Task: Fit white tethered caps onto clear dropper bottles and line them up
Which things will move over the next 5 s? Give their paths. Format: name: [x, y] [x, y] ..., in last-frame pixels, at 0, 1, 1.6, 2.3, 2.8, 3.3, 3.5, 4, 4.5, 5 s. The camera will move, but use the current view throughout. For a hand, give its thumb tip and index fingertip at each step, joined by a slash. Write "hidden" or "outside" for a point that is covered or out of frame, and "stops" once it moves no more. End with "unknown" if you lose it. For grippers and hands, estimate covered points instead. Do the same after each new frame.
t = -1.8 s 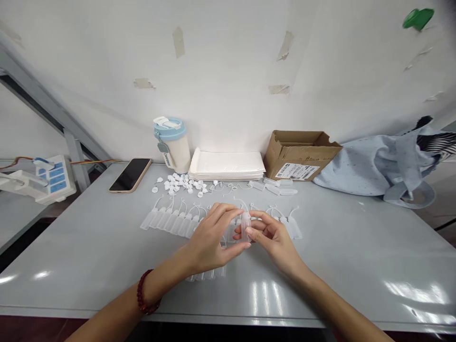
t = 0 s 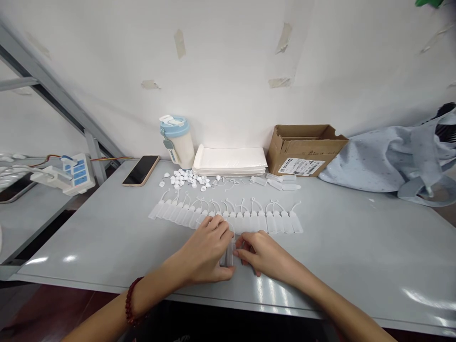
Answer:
clear dropper bottle: [291, 187] [291, 187] [291, 187] [291, 187] [291, 187] [291, 187] [291, 187] [293, 189] [290, 188] [250, 216]
white tethered cap: hidden hidden hidden hidden hidden hidden hidden [229, 168] [231, 194] [242, 209]
left hand: [232, 263]/[229, 248] [229, 265]/[227, 247] [229, 264]/[227, 246] [230, 264]/[228, 246] [229, 236]/[223, 225] [234, 183]/[234, 187] [237, 183]/[236, 187] [232, 167]/[231, 171] [231, 197]/[232, 198] [238, 213]/[243, 211]
right hand: [236, 251]/[240, 257] [234, 250]/[236, 252] [234, 250]/[234, 249] [234, 250]/[235, 250] [250, 235]/[258, 244] [302, 185]/[297, 183] [298, 188]/[290, 186] [290, 190]/[288, 187] [284, 190]/[284, 183] [244, 219]/[240, 211]

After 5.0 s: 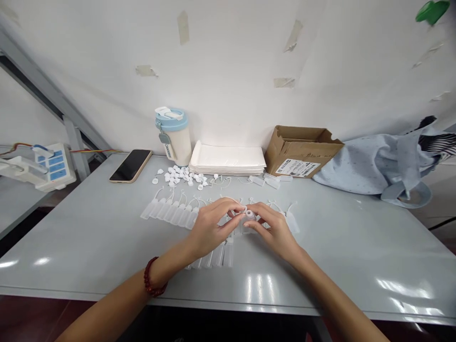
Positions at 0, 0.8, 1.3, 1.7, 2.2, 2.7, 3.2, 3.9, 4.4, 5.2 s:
clear dropper bottle: [251, 217] [251, 220] [254, 215] [252, 220] [249, 237] [242, 254] [238, 255] stops
white tethered cap: [244, 210] [248, 213] [250, 208] [251, 208] [247, 223] [242, 240] stops
left hand: [240, 213]/[246, 211] [244, 219]/[249, 218] [243, 220]/[254, 217] [254, 233]/[254, 209] [247, 251]/[251, 227] [241, 267]/[238, 250] [238, 266]/[234, 253] [237, 272]/[234, 251] [240, 271]/[234, 247] [228, 178]/[225, 179]
right hand: [246, 220]/[241, 212] [246, 224]/[244, 212] [248, 221]/[250, 209] [249, 219]/[253, 212] [250, 222]/[252, 230] [255, 244]/[246, 249] [255, 247]/[244, 252] [250, 246]/[243, 254] [252, 245]/[245, 255] [273, 181]/[268, 181]

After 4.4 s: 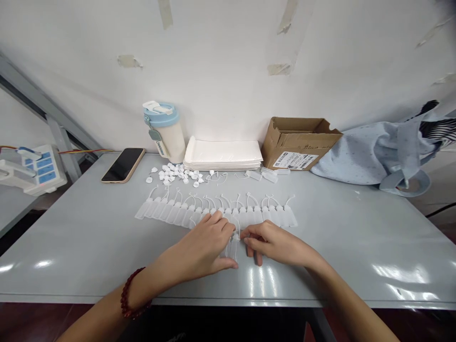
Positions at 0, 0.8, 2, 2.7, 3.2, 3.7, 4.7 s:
clear dropper bottle: [254, 175] [254, 175] [244, 198] [243, 205] [245, 214] [243, 216] [245, 218]
white tethered cap: hidden hidden [233, 192] [235, 197] [242, 204] stops
left hand: [237, 267]/[231, 243] [224, 174]/[221, 175] [233, 190]/[234, 191] [235, 194]/[237, 201] [243, 207]/[249, 209] stops
right hand: [249, 241]/[243, 251] [269, 175]/[265, 175] [251, 206]/[249, 200] [248, 212]/[245, 205] [244, 218]/[243, 214] [241, 221]/[259, 214] [239, 224]/[242, 198]

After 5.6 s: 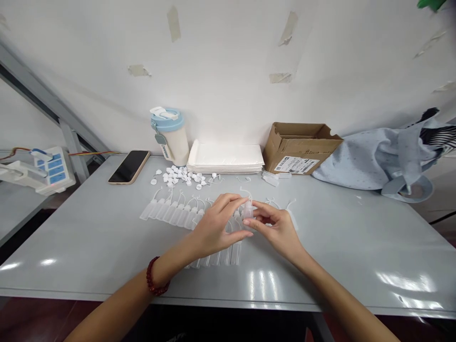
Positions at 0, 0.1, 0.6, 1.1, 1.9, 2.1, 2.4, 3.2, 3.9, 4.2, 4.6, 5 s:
clear dropper bottle: [248, 216] [248, 215] [252, 249] [246, 254] stops
white tethered cap: [249, 204] [248, 203] [253, 233] [248, 240] stops
clear dropper bottle: [271, 180] [271, 180] [271, 180] [271, 180] [271, 180] [271, 180] [271, 180] [271, 178] [269, 189] [243, 203] [241, 209] [241, 214]
white tethered cap: hidden hidden hidden hidden hidden hidden hidden [240, 173] [241, 178] [233, 199] [233, 204] [235, 205]
left hand: [252, 232]/[252, 202] [251, 232]/[251, 203] [252, 262]/[253, 238] [247, 266]/[241, 247] [245, 267]/[241, 244] [246, 266]/[242, 242] [246, 252]/[240, 230] [238, 179]/[237, 181] [240, 180]/[240, 182] [233, 196]/[234, 197] [233, 202]/[234, 204] [234, 203]/[237, 207]
right hand: [245, 220]/[244, 204] [244, 220]/[244, 207] [253, 228]/[262, 250] [252, 237]/[260, 261] [250, 236]/[260, 259] [253, 234]/[261, 255] [259, 227]/[265, 244] [270, 182]/[269, 179] [261, 190]/[259, 182] [245, 209]/[242, 200] [243, 215]/[240, 207] [242, 220]/[237, 207]

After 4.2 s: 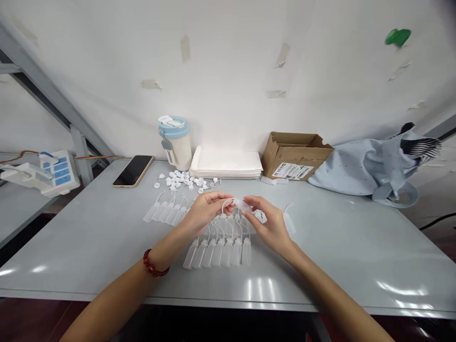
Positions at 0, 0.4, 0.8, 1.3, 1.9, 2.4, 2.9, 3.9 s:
clear dropper bottle: [244, 205] [242, 211] [242, 215] [240, 218] [243, 217] [256, 232] [266, 257] [257, 255]
white tethered cap: [234, 201] [235, 207] [237, 208] [237, 211] [241, 208] [254, 219] [263, 240] [255, 240]
left hand: [234, 199]/[235, 200] [235, 204]/[235, 206] [235, 205]/[238, 209] [237, 207]/[240, 214] [238, 212]/[241, 210] [249, 235]/[257, 221] [268, 269]/[267, 244] [257, 267]/[257, 246]
right hand: [245, 211]/[243, 202] [244, 217]/[241, 209] [243, 221]/[238, 209] [244, 222]/[233, 208] [241, 222]/[241, 211] [253, 231]/[256, 223] [265, 246]/[264, 245] [262, 250]/[257, 249]

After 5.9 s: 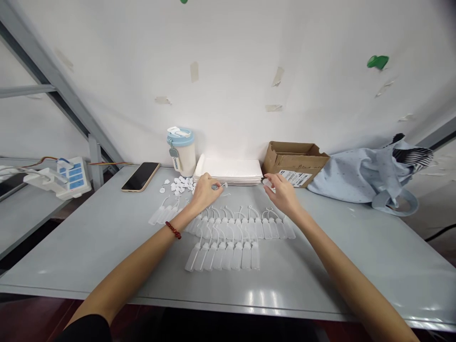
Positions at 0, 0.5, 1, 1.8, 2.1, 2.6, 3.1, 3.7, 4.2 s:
clear dropper bottle: [267, 183] [257, 190] [258, 193] [250, 207] [249, 207] [249, 209] [250, 210] [246, 220] [254, 218]
white tethered cap: hidden hidden [233, 196] [239, 206] [239, 205] [238, 209] [240, 209] [242, 213] [254, 208]
left hand: [220, 187]/[221, 188] [218, 187]/[220, 187] [232, 198]/[233, 200] [241, 203]/[236, 212] [240, 204]/[238, 211] [240, 207]/[237, 214] [241, 206]/[241, 208] [251, 218]/[250, 217] [252, 228]/[258, 207]
right hand: [266, 186]/[263, 179] [260, 194]/[261, 191] [262, 198]/[264, 196] [258, 209]/[257, 206] [256, 210]/[255, 207] [256, 212]/[254, 208] [254, 212]/[254, 210] [244, 228]/[238, 208] [251, 219]/[254, 210]

